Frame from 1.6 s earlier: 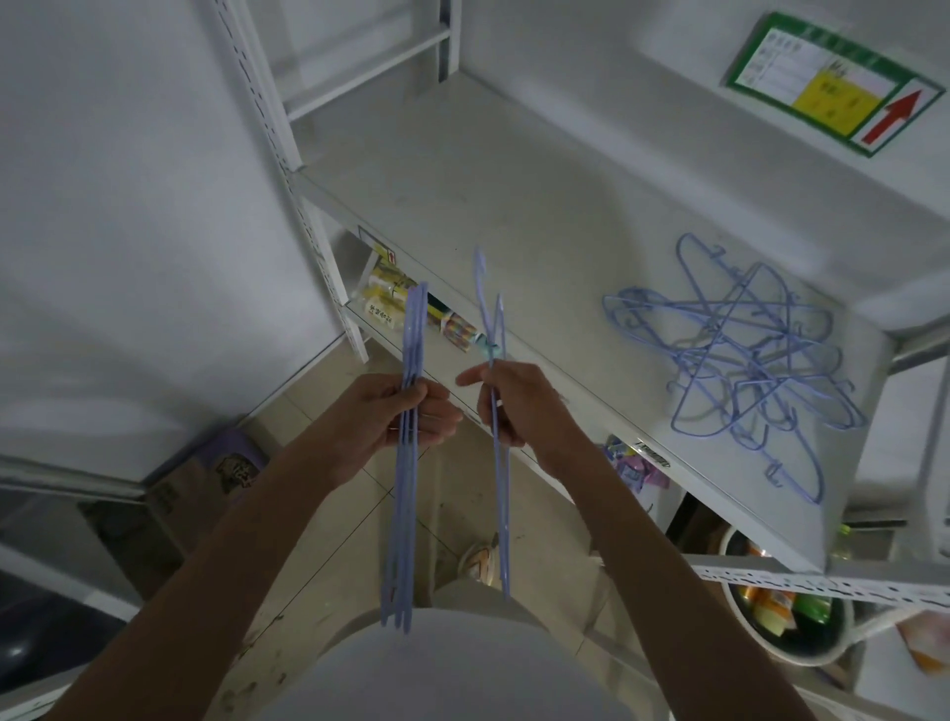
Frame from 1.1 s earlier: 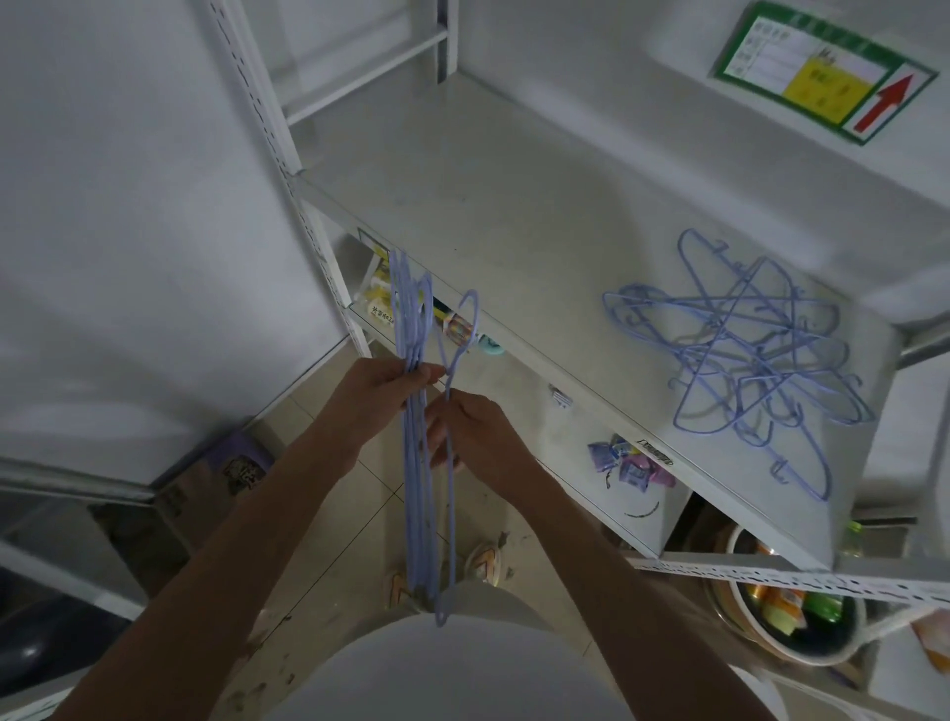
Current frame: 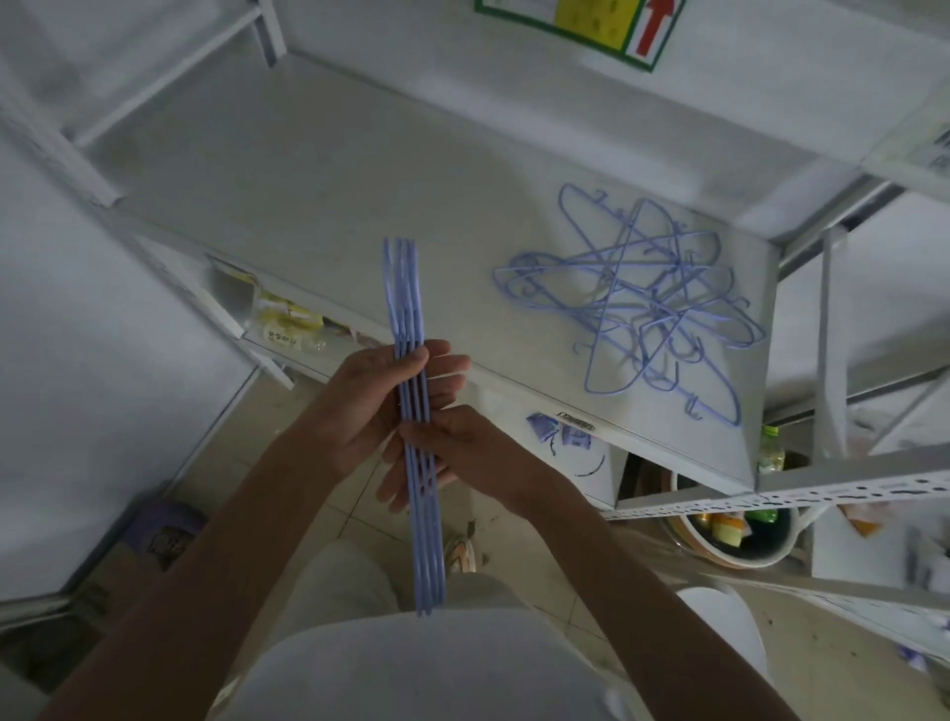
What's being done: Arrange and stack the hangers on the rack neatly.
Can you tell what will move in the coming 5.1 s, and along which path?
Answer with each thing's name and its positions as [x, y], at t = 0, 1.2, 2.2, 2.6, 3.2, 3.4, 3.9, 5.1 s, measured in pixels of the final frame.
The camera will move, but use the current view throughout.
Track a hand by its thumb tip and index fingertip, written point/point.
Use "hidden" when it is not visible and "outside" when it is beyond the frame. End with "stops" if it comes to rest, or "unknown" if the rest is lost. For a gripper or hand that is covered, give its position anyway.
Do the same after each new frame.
stack of blue hangers: [416, 424] [483, 334] [474, 351] [451, 344] [444, 325] [441, 319] [473, 352] [522, 408]
pair of blue hangers: [626, 290] [632, 302] [655, 300] [601, 293] [604, 233] [612, 255] [679, 240] [683, 223]
left hand: [421, 353]/[447, 350] [503, 329]/[513, 319] [489, 339]/[512, 342] [460, 336]/[483, 340] [454, 313]/[469, 326] [450, 311]/[470, 317] [479, 317]/[501, 316] [521, 372]/[536, 365]
right hand: [405, 423]/[395, 458] [669, 314]/[676, 319] [708, 333]/[683, 336] [643, 324]/[618, 320] [646, 240]/[619, 245] [678, 219]/[662, 212] [702, 241]/[687, 247] [704, 212]/[696, 220]

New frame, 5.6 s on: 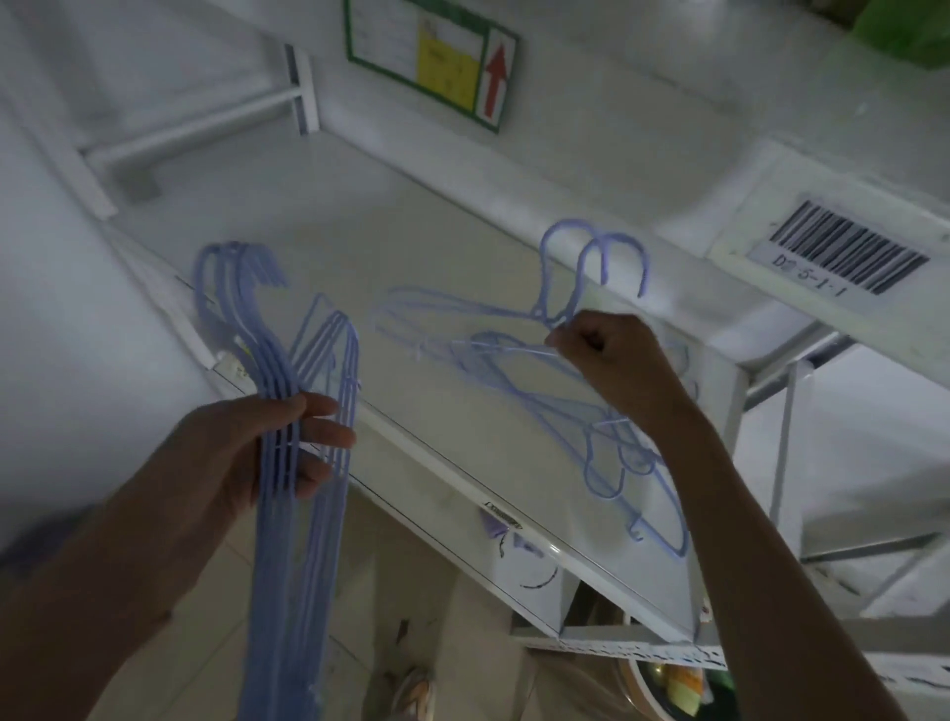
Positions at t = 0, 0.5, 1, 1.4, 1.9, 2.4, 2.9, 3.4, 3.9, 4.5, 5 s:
stack of blue hangers: [289, 476] [32, 473] outside [3, 656] [161, 653] [268, 460] [321, 398] [374, 288] [397, 292] [388, 286] [398, 313]
pair of blue hangers: [534, 342] [370, 438] [71, 562] [86, 589] [201, 654] [294, 472] hidden hidden hidden hidden hidden
left hand: [289, 406]/[333, 414] [72, 359]/[103, 385] [29, 543]/[125, 526] [103, 554]/[147, 528] [210, 562]/[237, 552] [302, 414]/[326, 405] [345, 400]/[359, 401] [392, 291]/[410, 287] [416, 293]/[428, 295] [405, 293]/[416, 297] [415, 313]/[425, 319]
right hand: [556, 334]/[566, 361] [314, 432]/[411, 432] [14, 536]/[142, 495] [101, 500]/[188, 459] [192, 529]/[211, 552] [295, 379]/[287, 377] [315, 345]/[309, 349] [361, 237]/[348, 242] [398, 253]/[380, 264] [555, 406]/[534, 399] [595, 438]/[617, 447]

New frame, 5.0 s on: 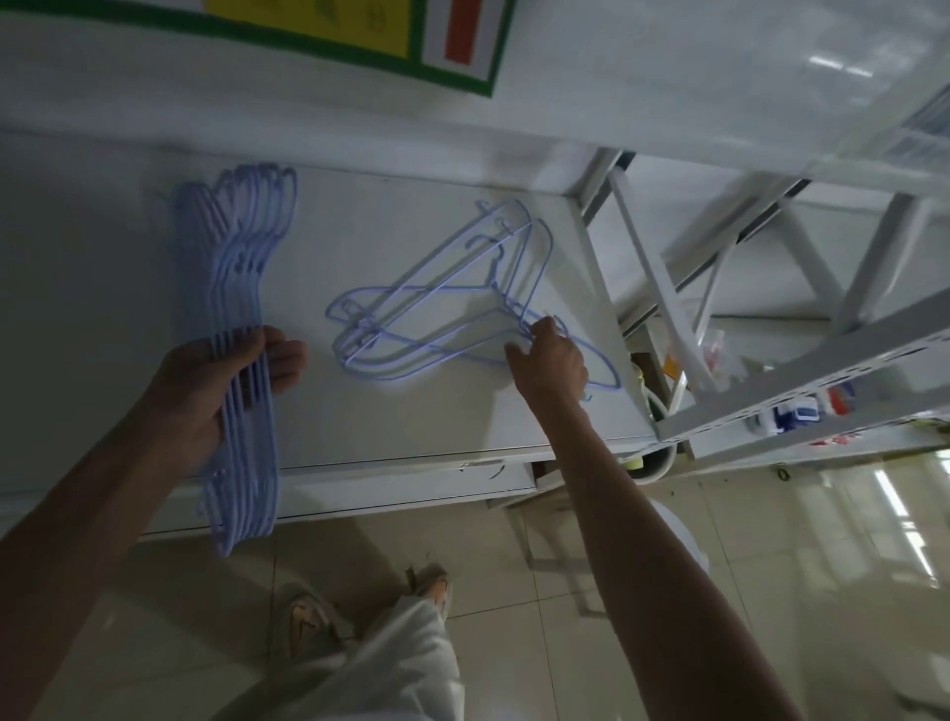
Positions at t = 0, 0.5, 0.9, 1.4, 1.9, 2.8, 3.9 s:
stack of blue hangers: [237, 357] [211, 364] [178, 341] [188, 359] [185, 374] [132, 369] [139, 316]
pair of blue hangers: [457, 305] [446, 296] [444, 298] [348, 344] [263, 372] [214, 363] hidden
left hand: [259, 341]/[281, 343] [232, 344]/[259, 348] [199, 331]/[228, 327] [236, 342]/[235, 340] [256, 354]/[232, 349] [151, 332]/[171, 319] [162, 325]/[199, 331]
right hand: [515, 341]/[535, 337] [517, 307]/[525, 308] [509, 307]/[526, 307] [429, 305]/[429, 296] [267, 262]/[259, 258] [127, 309]/[122, 327] [73, 257]/[69, 282]

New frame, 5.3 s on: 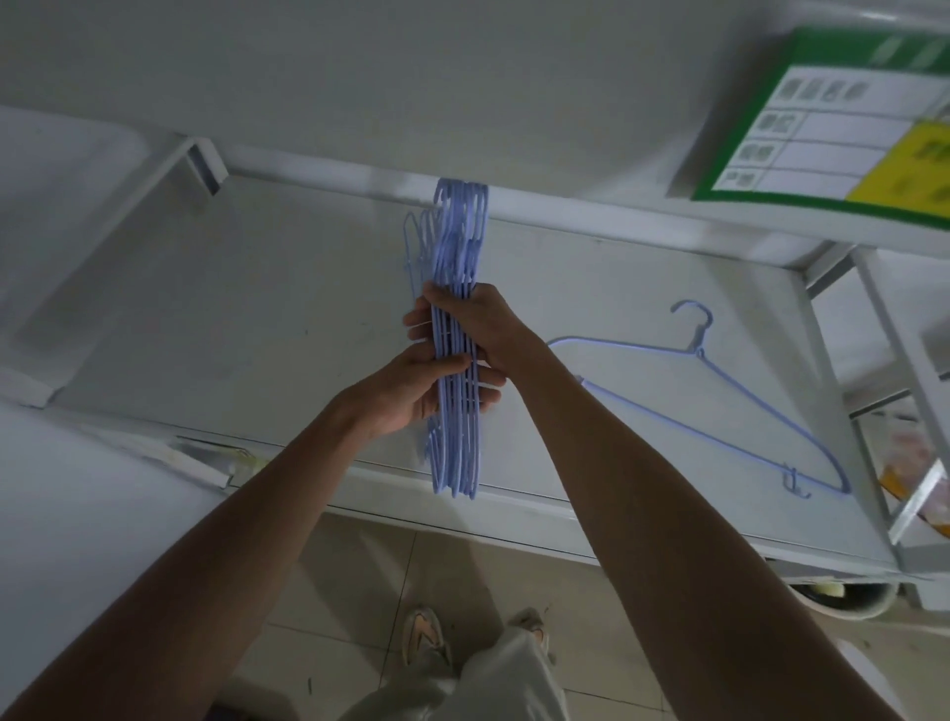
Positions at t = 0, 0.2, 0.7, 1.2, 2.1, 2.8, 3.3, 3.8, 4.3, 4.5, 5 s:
stack of blue hangers: [453, 342] [440, 338] [439, 338] [506, 376] [658, 488] [687, 504] [718, 491] [710, 433] [692, 426] [681, 428] [661, 404]
blue plastic hanger: [695, 389] [695, 389] [695, 389] [681, 384] [778, 498] [767, 536] [796, 515] [779, 455] hidden hidden hidden
left hand: [476, 361]/[493, 356] [465, 335]/[459, 309] [459, 342]/[474, 346] [530, 360]/[544, 358] [688, 444]/[697, 464] [723, 457]/[723, 460] [759, 449]/[757, 433] [745, 384]/[726, 385] [714, 353]/[704, 361] [719, 362]/[692, 376] [694, 345]/[675, 356]
right hand: [425, 288]/[422, 312] [406, 287]/[408, 312] [410, 296]/[415, 319] [743, 418]/[764, 395] [763, 443]/[748, 445] [707, 467]/[665, 477] [714, 493]/[665, 467] [706, 442]/[671, 436] [680, 383]/[640, 388] [666, 388]/[636, 401] [648, 377]/[621, 372]

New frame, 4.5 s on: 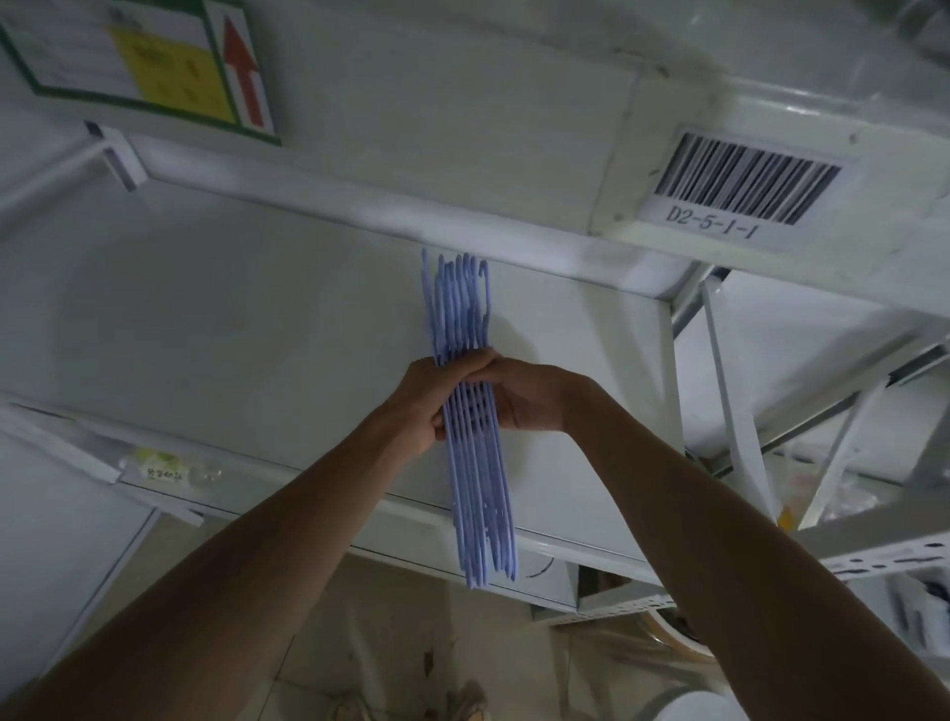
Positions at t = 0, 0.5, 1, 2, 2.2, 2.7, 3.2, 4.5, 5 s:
stack of blue hangers: [471, 416] [460, 394] [467, 396] [507, 379] [509, 380] [507, 367] [502, 361] stops
left hand: [497, 352]/[491, 370] [485, 338]/[479, 352] [488, 338]/[494, 340] [498, 393]/[487, 340] [499, 392]/[485, 347] [488, 326]/[482, 320] [473, 315]/[475, 304] [496, 327]/[503, 283] [464, 325]/[454, 325]
right hand: [455, 377]/[436, 390] [444, 367]/[429, 364] [438, 384]/[438, 397] [537, 382]/[548, 413] [532, 389]/[544, 413] [553, 362]/[547, 354] [564, 337]/[565, 358] [524, 336]/[533, 292] [523, 340]/[538, 295]

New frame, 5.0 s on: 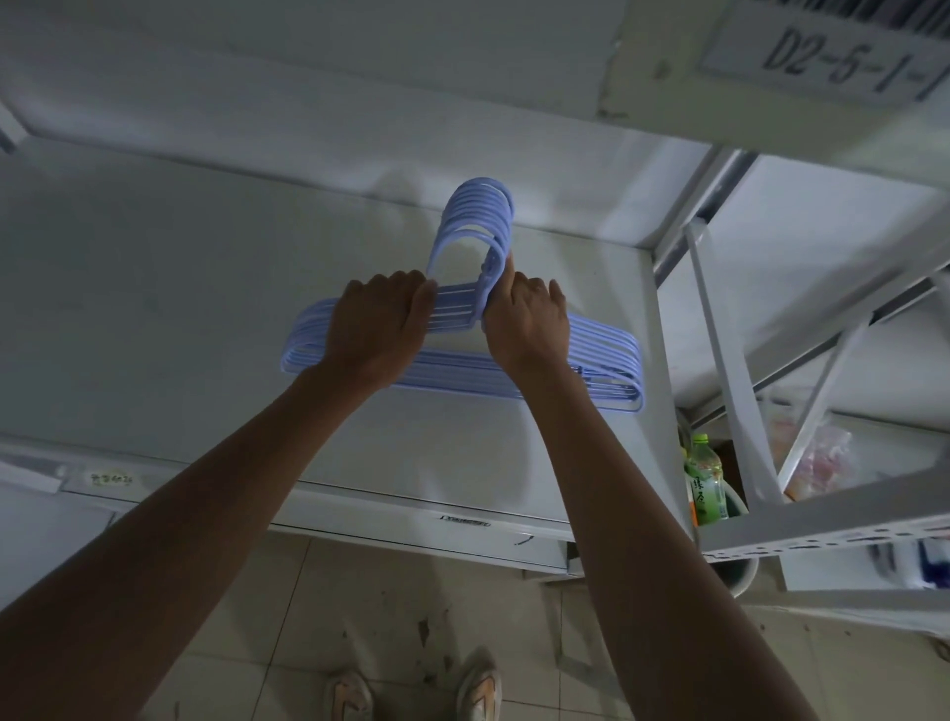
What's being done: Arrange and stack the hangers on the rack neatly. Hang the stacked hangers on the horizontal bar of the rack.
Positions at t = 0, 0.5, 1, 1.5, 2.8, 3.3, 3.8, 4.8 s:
stack of blue hangers: [466, 332] [463, 336] [467, 331] [467, 333] [273, 479] outside outside outside
left hand: [425, 292]/[415, 292] [433, 297]/[413, 305] [445, 335]/[414, 310] [458, 329]/[408, 311] [223, 453]/[159, 518] outside outside unknown
right hand: [495, 305]/[510, 251] [500, 302]/[510, 305] [493, 326]/[526, 310] [499, 319]/[522, 304] [270, 417]/[359, 423] outside/[45, 576] outside unknown

